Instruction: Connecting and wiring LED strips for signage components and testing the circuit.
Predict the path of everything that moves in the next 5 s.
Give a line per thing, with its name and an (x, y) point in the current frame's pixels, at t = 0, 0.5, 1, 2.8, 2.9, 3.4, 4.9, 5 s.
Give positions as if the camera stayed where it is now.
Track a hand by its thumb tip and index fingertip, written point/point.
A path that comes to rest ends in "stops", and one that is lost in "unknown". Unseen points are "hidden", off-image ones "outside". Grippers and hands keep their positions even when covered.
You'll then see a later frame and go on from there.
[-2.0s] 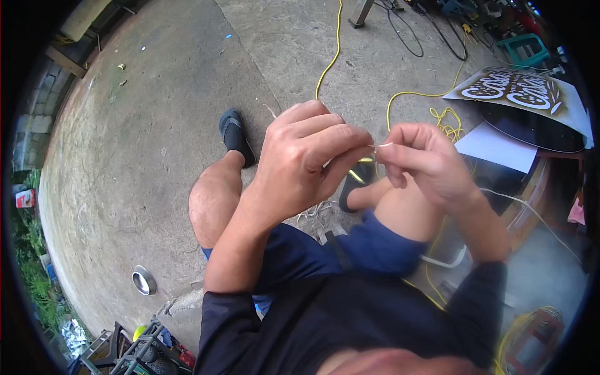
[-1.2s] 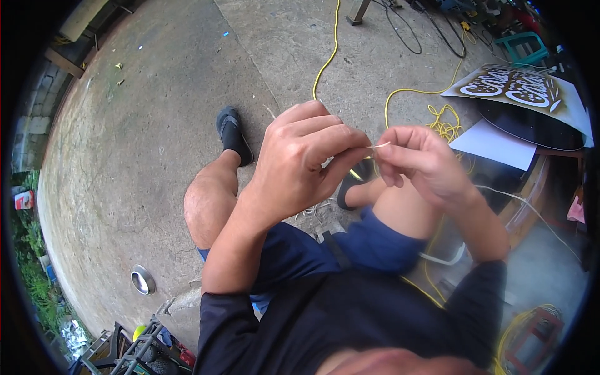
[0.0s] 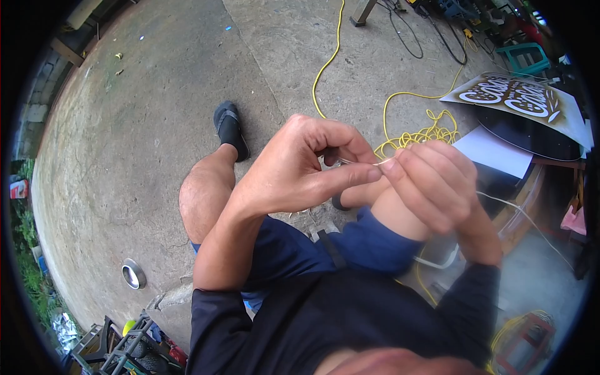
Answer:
short two-core wire with stripped ends: (361, 164) (380, 155) (395, 150) (377, 156) (380, 165) (381, 163) (388, 105) (405, 136)
left hand: (375, 177)/(366, 170) (389, 168)/(384, 158) (403, 164)/(403, 155) (390, 164)/(392, 159) (391, 178)/(394, 172) (388, 171)/(392, 164) (381, 96)/(392, 98) (401, 131)/(407, 122)
right hand: (389, 178)/(394, 161) (418, 171)/(425, 168) (420, 168)/(421, 162) (424, 175)/(433, 142) (415, 184)/(419, 169) (425, 178)/(429, 139) (409, 158)/(386, 182) (394, 139)/(367, 166)

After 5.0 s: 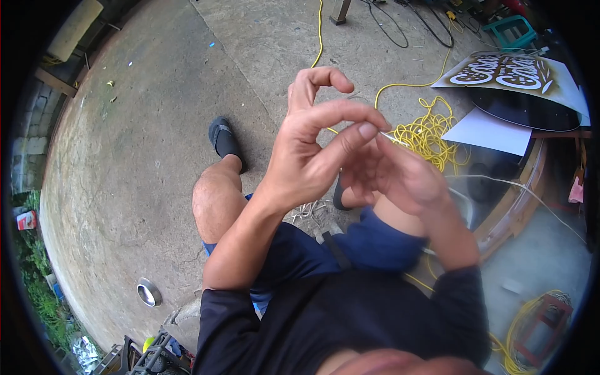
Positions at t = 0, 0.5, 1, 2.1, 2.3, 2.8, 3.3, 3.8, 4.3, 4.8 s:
short two-core wire with stripped ends: (380, 131) (368, 118) (345, 133) (348, 112) (344, 110) (347, 121) (339, 115) (339, 125) (335, 126) (335, 130)
left hand: (371, 127)/(377, 117) (355, 128)/(348, 94) (349, 112)/(352, 106) (350, 119)/(346, 110) (348, 117)/(348, 115) (355, 127)/(351, 125) (349, 119)/(346, 117) (353, 131)/(345, 124) (346, 135)/(340, 123) (348, 135)/(346, 131)
right hand: (372, 135)/(348, 166) (373, 118)/(367, 117) (342, 147)/(347, 143) (373, 124)/(375, 124) (399, 119)/(393, 106) (374, 170)/(373, 119) (383, 140)/(385, 106) (375, 171)/(374, 122) (381, 133)/(366, 124) (384, 141)/(373, 132)

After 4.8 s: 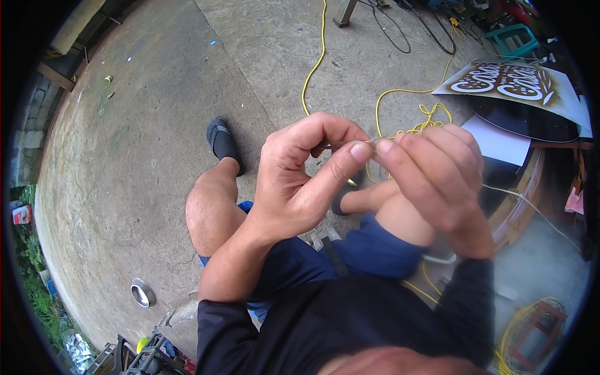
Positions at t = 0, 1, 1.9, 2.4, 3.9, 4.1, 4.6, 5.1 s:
short two-core wire with stripped ends: (349, 143) (348, 143) (353, 149) (361, 142) (358, 149) (356, 151) (342, 143) (369, 162)
left hand: (362, 150)/(359, 145) (362, 147)/(355, 142) (362, 154)/(363, 152) (352, 140)/(347, 139) (356, 155)/(356, 154) (359, 156)/(357, 159) (361, 146)/(356, 143) (353, 159)/(360, 156)
right hand: (397, 157)/(389, 149) (392, 170)/(394, 149) (370, 180)/(394, 164) (386, 153)/(390, 132) (366, 191)/(401, 172) (361, 186)/(387, 169) (385, 148)/(394, 135) (389, 156)/(372, 166)

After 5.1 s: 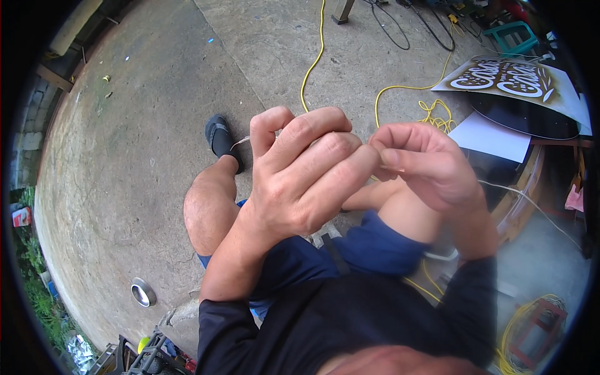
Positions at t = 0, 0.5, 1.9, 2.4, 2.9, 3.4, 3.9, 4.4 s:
short two-core wire with stripped ends: (370, 157) (336, 149) (341, 150) (341, 145) (359, 154) (350, 175) (352, 183) (359, 178)
left hand: (354, 155)/(362, 151) (365, 147)/(358, 143) (362, 146)/(354, 149) (358, 143)/(348, 137) (362, 155)/(359, 152) (367, 193)/(359, 186) (357, 193)/(358, 182) (353, 189)/(358, 179)
right hand: (391, 152)/(373, 162) (390, 156)/(390, 153) (385, 185)/(391, 156) (386, 154)/(387, 142) (407, 132)/(415, 104) (393, 180)/(395, 164) (402, 161)/(404, 140) (388, 176)/(384, 171)

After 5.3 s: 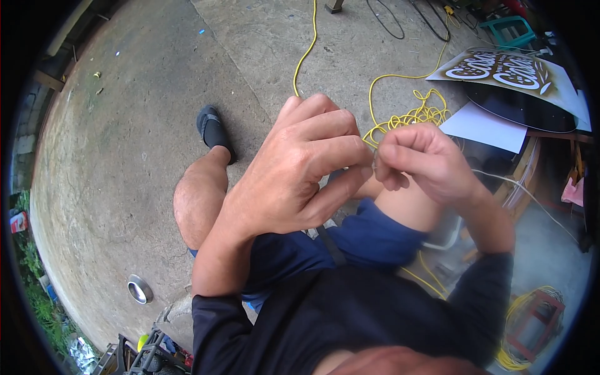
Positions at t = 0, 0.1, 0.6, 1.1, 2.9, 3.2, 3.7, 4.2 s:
short two-core wire with stripped ends: (367, 166) (367, 167) (358, 170) (352, 167) (234, 111) (239, 103) (292, 101) hidden
left hand: (355, 168)/(361, 163) (355, 171)/(360, 163) (362, 183)/(362, 173) (356, 175)/(354, 168) (217, 58)/(232, 71) (238, 55)/(243, 70) (298, 108)/(292, 116) (356, 142)/(356, 140)
right hand: (383, 176)/(384, 163) (392, 170)/(384, 162) (401, 167)/(397, 164) (395, 163)/(408, 127) (431, 172)/(435, 173) (386, 208)/(394, 212) (373, 211)/(383, 210) (372, 213)/(375, 213)

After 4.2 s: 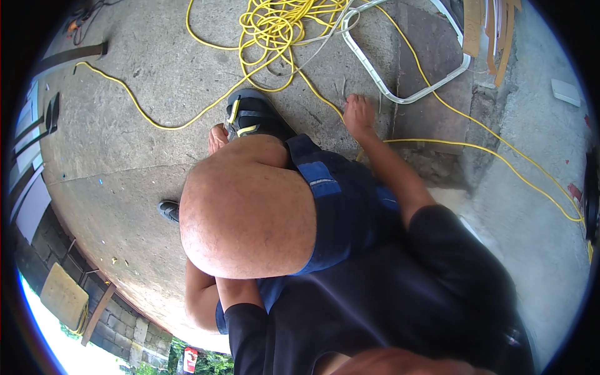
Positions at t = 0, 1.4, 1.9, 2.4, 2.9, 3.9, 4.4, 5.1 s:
short two-core wire with stripped ends: hidden hidden hidden (123, 163) (70, 171) (63, 275) hidden hidden
bunch of short white wire pieces: (347, 97) (375, 100) (337, 93) (291, 55) (33, 121) hidden hidden hidden
left hand: (230, 107)/(226, 111) (229, 151)/(221, 145) (217, 158)/(208, 152) (125, 168)/(127, 167) (72, 179)/(75, 175) (64, 281)/(65, 275) unknown
right hand: (349, 104)/(352, 102) (371, 109)/(378, 105) (332, 102)/(341, 99) (326, 71)/(330, 71) (254, 61)/(265, 52) unknown

